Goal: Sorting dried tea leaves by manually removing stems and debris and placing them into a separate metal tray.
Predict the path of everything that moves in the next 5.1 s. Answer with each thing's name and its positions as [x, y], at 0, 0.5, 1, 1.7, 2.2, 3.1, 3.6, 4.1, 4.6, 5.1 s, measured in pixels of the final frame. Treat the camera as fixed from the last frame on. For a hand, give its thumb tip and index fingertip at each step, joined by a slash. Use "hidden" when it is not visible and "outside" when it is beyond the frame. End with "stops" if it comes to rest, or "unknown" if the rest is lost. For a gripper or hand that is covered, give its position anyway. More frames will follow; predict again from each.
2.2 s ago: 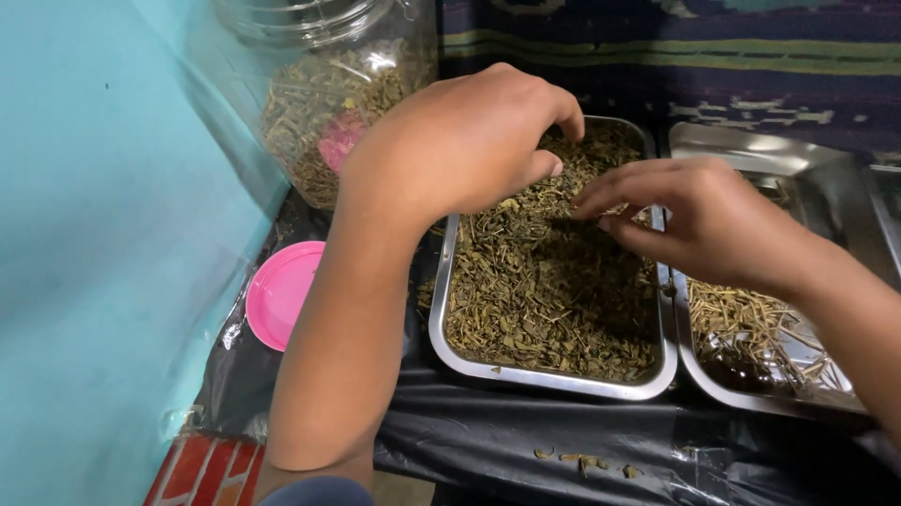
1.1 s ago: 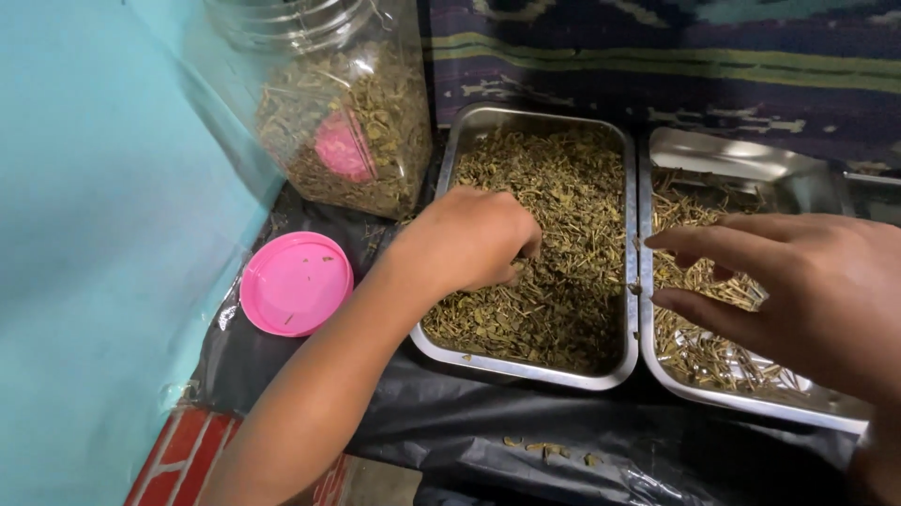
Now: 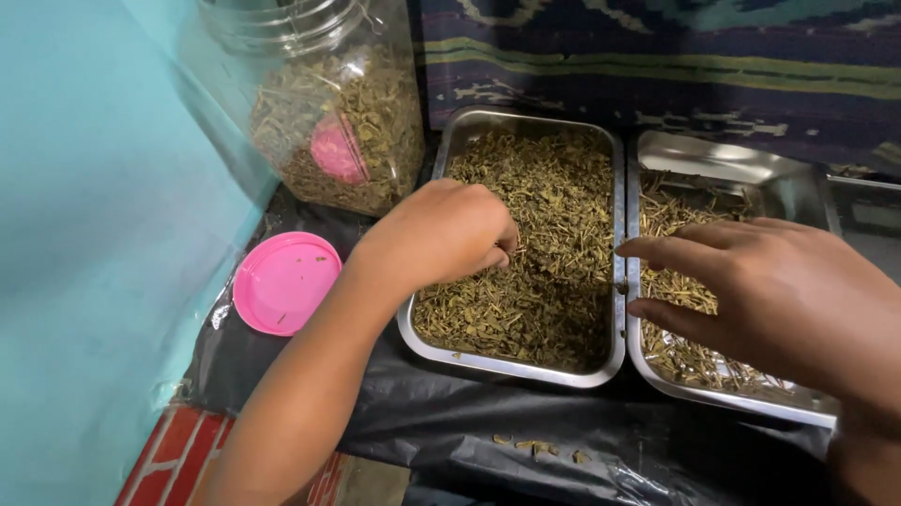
small olive-green dried tea leaf: hidden [535, 237] [508, 38] hidden hidden hidden hidden hidden hidden hidden
left hand: [497, 262]/[499, 265] [530, 244]/[531, 243] [502, 41]/[505, 29] [489, 24]/[476, 25] [553, 240]/[552, 229] [532, 184]/[541, 219] [522, 175]/[544, 204] [568, 223]/[556, 194] [592, 244]/[576, 226] [591, 244]/[573, 219]
right hand: [635, 319]/[623, 251] [641, 315]/[622, 255] [648, 318]/[640, 250] [644, 309]/[635, 243] [646, 308]/[634, 244] [650, 279]/[653, 229] [648, 273]/[659, 227] [645, 283]/[642, 237] [621, 301]/[614, 250] [618, 306]/[607, 252]

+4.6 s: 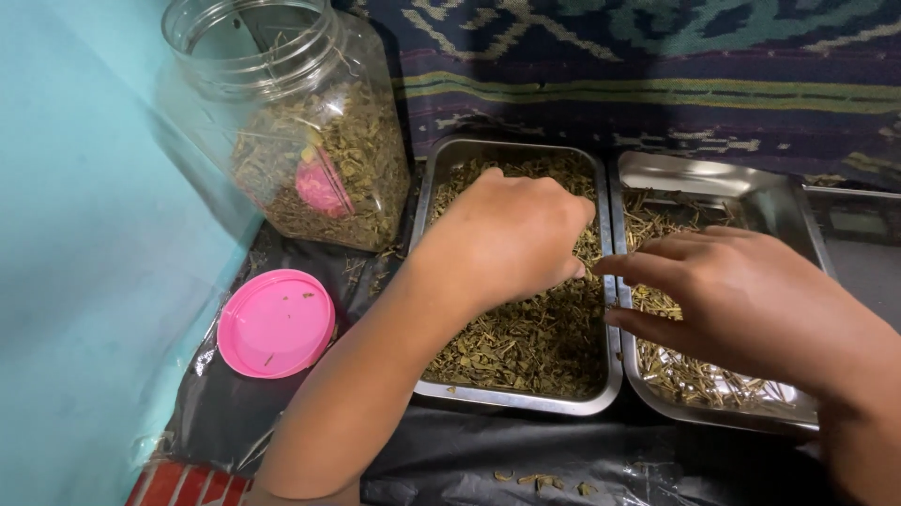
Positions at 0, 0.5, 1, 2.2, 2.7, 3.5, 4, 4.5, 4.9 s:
right hand: [613, 321]/[602, 269] [610, 326]/[595, 271] [608, 331]/[589, 277] [604, 337]/[584, 283] [605, 340]/[588, 286] [607, 337]/[586, 285] [606, 336]/[583, 280] stops

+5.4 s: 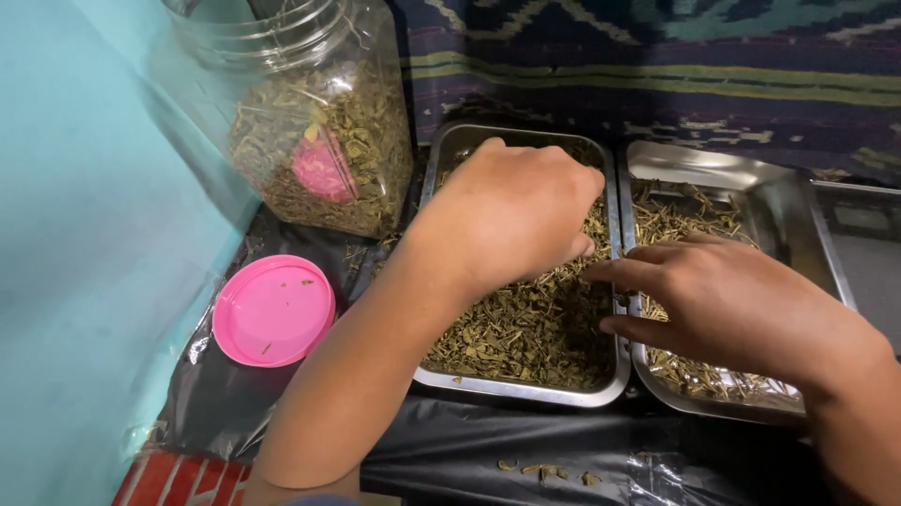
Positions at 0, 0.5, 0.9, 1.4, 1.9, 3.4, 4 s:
left hand: [590, 248]/[575, 224] [589, 243]/[569, 224] [589, 245]/[572, 221] [589, 246]/[570, 216] [581, 242]/[560, 215] [556, 216]/[554, 171] [514, 196]/[551, 157]
right hand: [609, 331]/[592, 275] [613, 328]/[592, 274] [611, 331]/[588, 273] [613, 340]/[592, 281] [617, 341]/[595, 277] [587, 321]/[563, 282] [533, 246]/[542, 237]

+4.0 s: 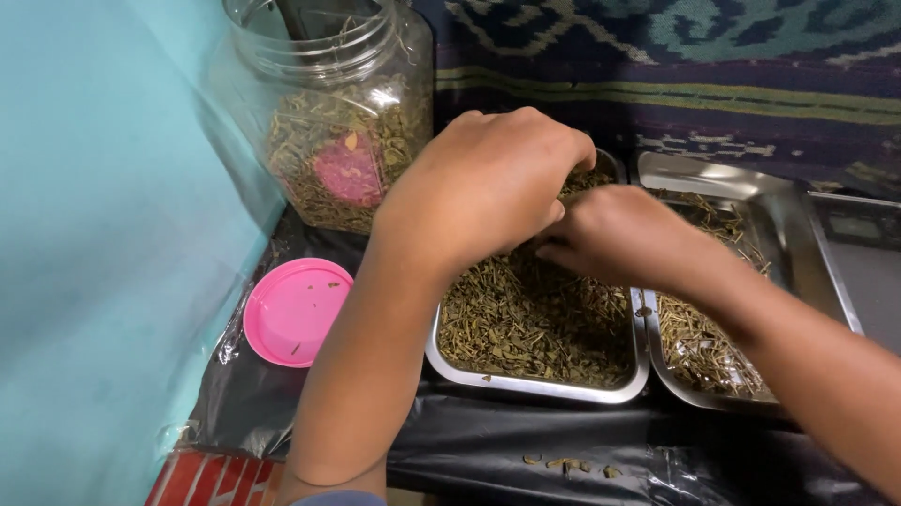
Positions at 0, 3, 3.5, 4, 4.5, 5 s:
left hand: [546, 203]/[579, 167] [657, 207]/[636, 167] unknown
right hand: [552, 251]/[560, 242] [669, 200]/[681, 185] [618, 316]/[622, 270] [581, 327]/[580, 284] [610, 295]/[600, 272] [618, 285]/[597, 241]

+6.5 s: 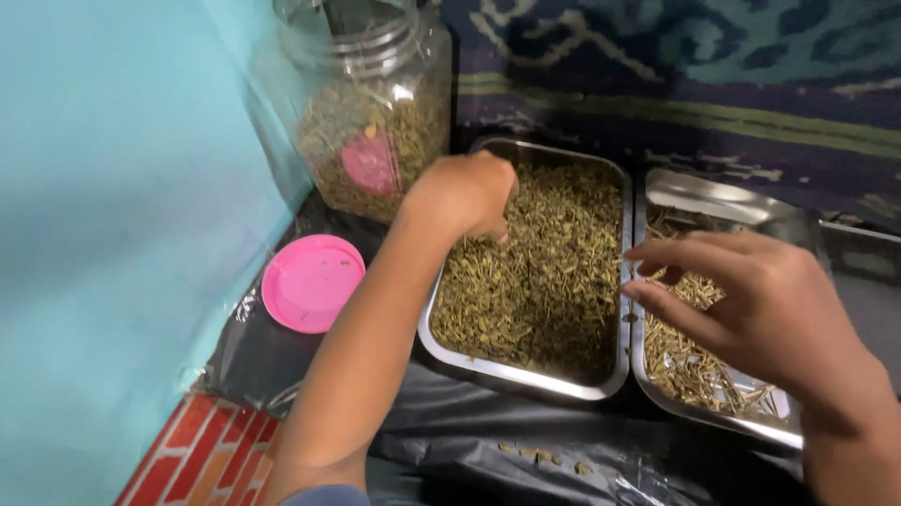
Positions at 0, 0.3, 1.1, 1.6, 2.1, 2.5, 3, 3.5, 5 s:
short dried tea sprig: hidden hidden hidden hidden hidden hidden hidden [570, 277] [605, 252]
left hand: [504, 246]/[511, 194] [503, 239]/[490, 228] [546, 215]/[587, 217] [580, 225]/[638, 201] outside [416, 25]/outside [522, 178]/[527, 125] [551, 232]/[567, 171] [590, 255]/[572, 249]
right hand: [628, 302]/[630, 266] [627, 292]/[630, 258] [610, 289]/[618, 255] [601, 293]/[612, 263] [582, 317]/[586, 285] [580, 321]/[583, 283] [559, 343]/[554, 310] [586, 293]/[581, 273] [613, 265]/[609, 259]

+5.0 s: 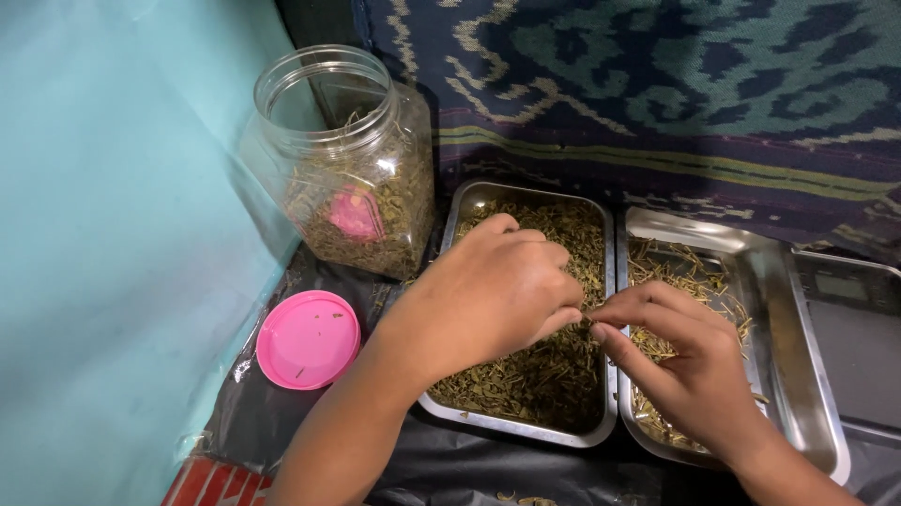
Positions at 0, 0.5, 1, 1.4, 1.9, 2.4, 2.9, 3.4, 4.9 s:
left hand: [573, 319]/[556, 311] [569, 315]/[551, 318] [573, 326]/[563, 319] [577, 321]/[560, 321] [528, 297]/[519, 268] [525, 294]/[518, 255] [541, 309]/[536, 269] [542, 309]/[537, 266] [527, 320]/[521, 284]
right hand: [595, 331]/[591, 323] [597, 330]/[592, 321] [593, 337]/[592, 315] [630, 325]/[638, 317] [647, 329]/[669, 304] [611, 360]/[621, 319] [579, 372]/[581, 340] [561, 394]/[558, 362] [546, 415]/[527, 368]

